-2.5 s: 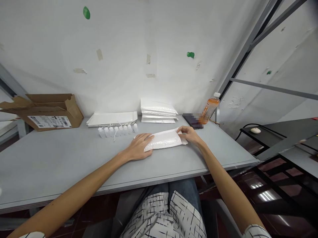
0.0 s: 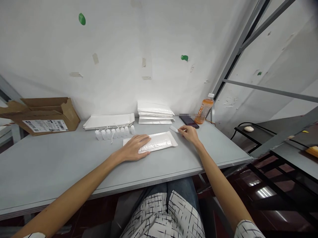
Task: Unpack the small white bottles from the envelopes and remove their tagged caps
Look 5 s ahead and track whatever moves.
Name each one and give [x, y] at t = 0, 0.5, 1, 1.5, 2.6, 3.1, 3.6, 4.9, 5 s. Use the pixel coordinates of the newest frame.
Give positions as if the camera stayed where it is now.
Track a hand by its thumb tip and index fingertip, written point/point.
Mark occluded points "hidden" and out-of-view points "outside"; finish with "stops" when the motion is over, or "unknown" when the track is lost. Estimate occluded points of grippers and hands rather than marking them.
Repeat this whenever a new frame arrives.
white padded envelope: [152, 142] [151, 142] [151, 141] [153, 142] [152, 142] [136, 148] [131, 147] stops
small white bottle: [174, 129] [174, 129] [174, 126] [176, 123] [175, 123] [148, 127] [138, 128] [135, 130] [135, 130]
left hand: [150, 152]/[152, 139] [149, 152]/[150, 137] [149, 152]/[152, 140] [150, 148]/[153, 141] [150, 149]/[152, 145] [130, 156]/[134, 151] [125, 155]/[128, 153] stops
right hand: [179, 130]/[179, 132] [180, 131]/[178, 131] [177, 120]/[174, 119] [173, 124]/[173, 116] [174, 126]/[174, 117] [148, 131]/[148, 130] [138, 133]/[140, 130] [138, 134]/[137, 129] [142, 132]/[141, 126]

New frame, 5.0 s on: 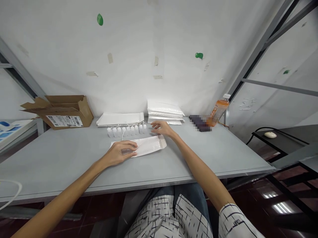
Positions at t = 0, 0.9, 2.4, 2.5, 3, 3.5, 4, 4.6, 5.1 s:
white padded envelope: [140, 146] [142, 147] [108, 110] [112, 111] [119, 118] stops
small white bottle: hidden hidden [166, 138] [167, 138] [164, 139] [160, 130] [149, 129] [152, 129] [148, 129]
left hand: [136, 153]/[137, 151] [143, 152]/[142, 152] [117, 110]/[121, 107] [119, 111]/[123, 108] [120, 118]/[120, 118] [105, 115]/[105, 117] [105, 123]/[106, 125] [105, 123]/[106, 125] [111, 116]/[114, 119]
right hand: [151, 132]/[150, 125] [161, 145]/[159, 143] [169, 129]/[171, 131] [169, 128]/[171, 130] [163, 138]/[165, 134] [160, 130]/[161, 129] [150, 131]/[150, 128] [153, 135]/[150, 126] [171, 114]/[166, 106]

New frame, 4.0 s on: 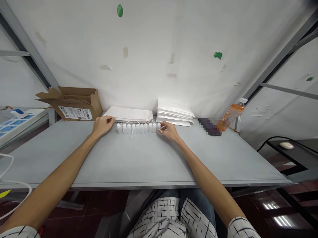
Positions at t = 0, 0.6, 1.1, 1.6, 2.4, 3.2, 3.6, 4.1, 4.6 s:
white padded envelope: [174, 105] [174, 105] [173, 105] [180, 108] [191, 116] [182, 147] [180, 149] [160, 128] [166, 117]
left hand: [114, 119]/[115, 121] [114, 118]/[114, 120] [123, 112]/[125, 115] [132, 117]/[134, 118] [155, 129]/[159, 128] [169, 155]/[177, 133] [168, 154]/[173, 135] [157, 134]/[155, 118] [166, 121]/[164, 109]
right hand: [159, 130]/[158, 127] [162, 135]/[159, 125] [181, 114]/[176, 105] [189, 114]/[185, 107] [195, 122]/[194, 115] [185, 144]/[185, 146] [183, 145]/[182, 148] [187, 128]/[186, 127] [186, 133]/[183, 132]

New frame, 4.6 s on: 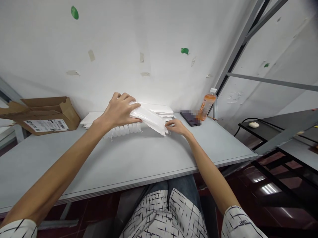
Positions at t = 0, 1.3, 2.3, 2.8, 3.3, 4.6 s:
white padded envelope: [144, 116] [107, 111] [106, 116] stops
small white bottle: hidden [162, 128] [147, 141] [144, 141] [82, 132] [91, 135]
small white bottle: hidden hidden hidden [153, 139] [151, 137] [138, 141]
left hand: [142, 119]/[140, 108] [102, 111]/[95, 106] [146, 146]/[149, 144] [138, 143]/[144, 141] [88, 135]/[84, 130] [131, 151]/[132, 143]
right hand: [167, 128]/[165, 128] [164, 131]/[163, 127] [150, 143]/[149, 140] [154, 142]/[152, 141] [155, 140]/[155, 138] [139, 144]/[140, 144]

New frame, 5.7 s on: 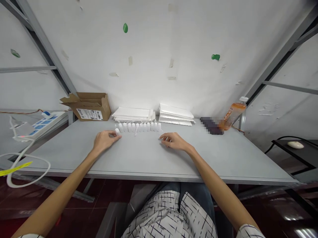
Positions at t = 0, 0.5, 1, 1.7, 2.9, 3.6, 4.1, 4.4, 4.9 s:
white padded envelope: [176, 110] [176, 110] [176, 110] [176, 110] [168, 125] [170, 126] [172, 126] [167, 122] [162, 121]
left hand: [121, 135]/[117, 137] [124, 134]/[117, 137] [148, 134]/[138, 141] [163, 139]/[156, 144] [166, 136]/[151, 109] [158, 124]/[157, 128] [160, 128]/[157, 135] [151, 119]/[153, 122] [149, 114]/[151, 120]
right hand: [163, 142]/[160, 140] [164, 142]/[160, 138] [188, 120]/[184, 118] [188, 117]/[184, 113] [185, 130]/[179, 127] [189, 129]/[183, 124] [194, 125]/[191, 121] [190, 128]/[190, 123] [183, 132]/[182, 131]

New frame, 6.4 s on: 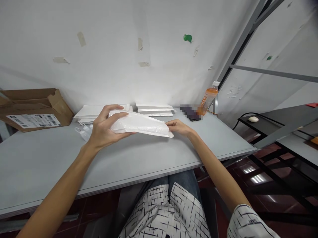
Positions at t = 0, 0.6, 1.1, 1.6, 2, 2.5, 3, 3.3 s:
white padded envelope: [139, 124] [136, 121] [95, 95] [96, 103] [97, 110] stops
small white bottle: hidden hidden [165, 116] [163, 121] [159, 130] [144, 140] [141, 136] [142, 137]
left hand: [135, 130]/[129, 116] [132, 127]/[126, 114] [93, 103]/[79, 91] unknown
right hand: [165, 130]/[161, 128] [166, 129]/[165, 129] [171, 117]/[172, 119] [168, 121]/[170, 123] [164, 127]/[167, 128] [147, 135]/[150, 137] [144, 130]/[142, 129] [144, 131]/[141, 134]

